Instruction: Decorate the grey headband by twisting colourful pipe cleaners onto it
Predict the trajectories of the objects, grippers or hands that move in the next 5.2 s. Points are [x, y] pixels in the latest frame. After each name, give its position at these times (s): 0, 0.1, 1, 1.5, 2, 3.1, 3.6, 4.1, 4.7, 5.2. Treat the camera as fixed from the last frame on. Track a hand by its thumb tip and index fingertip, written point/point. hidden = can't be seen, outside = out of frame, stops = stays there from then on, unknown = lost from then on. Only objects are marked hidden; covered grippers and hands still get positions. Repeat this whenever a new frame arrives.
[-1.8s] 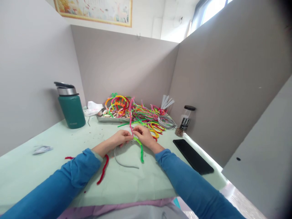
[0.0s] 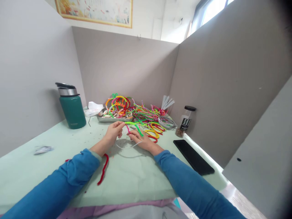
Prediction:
grey headband with green and yellow wrapping: [128, 123] [127, 122] [128, 127] [128, 133] [129, 135] [130, 136] [130, 136] [130, 136] [130, 136] [132, 138]
pink pipe cleaner: [129, 133] [129, 133] [136, 143] [139, 148] [144, 143] [151, 147] [150, 141] [150, 141] [149, 143] [139, 118]
left hand: [126, 124]/[124, 126] [125, 123]/[123, 125] [126, 127]/[123, 129] [131, 132]/[128, 134] [132, 132]/[129, 135] [132, 134]/[130, 136] [131, 135]/[130, 135] [130, 134]/[129, 135] [131, 136]/[129, 137] [132, 137]/[129, 138]
right hand: [130, 135]/[129, 136] [130, 136]/[129, 136] [137, 128]/[135, 130] [132, 137]/[128, 136] [132, 131]/[131, 135] [132, 137]/[131, 136] [131, 135]/[132, 136] stops

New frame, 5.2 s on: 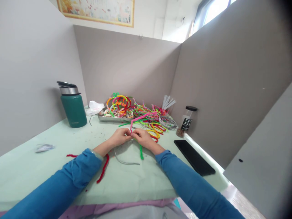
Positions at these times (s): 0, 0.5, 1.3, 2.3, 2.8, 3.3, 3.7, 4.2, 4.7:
pink pipe cleaner: [140, 118] [126, 115] [125, 114] stops

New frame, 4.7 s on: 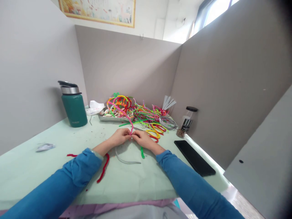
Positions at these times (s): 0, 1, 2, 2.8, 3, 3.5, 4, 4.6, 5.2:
pink pipe cleaner: [125, 113] [126, 113] [129, 115] [131, 114] [131, 113] [131, 113] [131, 115] stops

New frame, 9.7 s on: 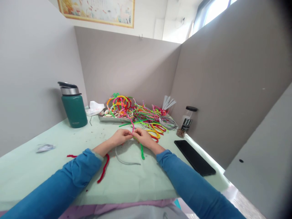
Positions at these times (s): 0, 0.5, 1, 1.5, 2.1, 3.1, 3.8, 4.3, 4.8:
pink pipe cleaner: [130, 117] [129, 117] [128, 117] [125, 117] [124, 117] [123, 118] [123, 118] [125, 118] [125, 116]

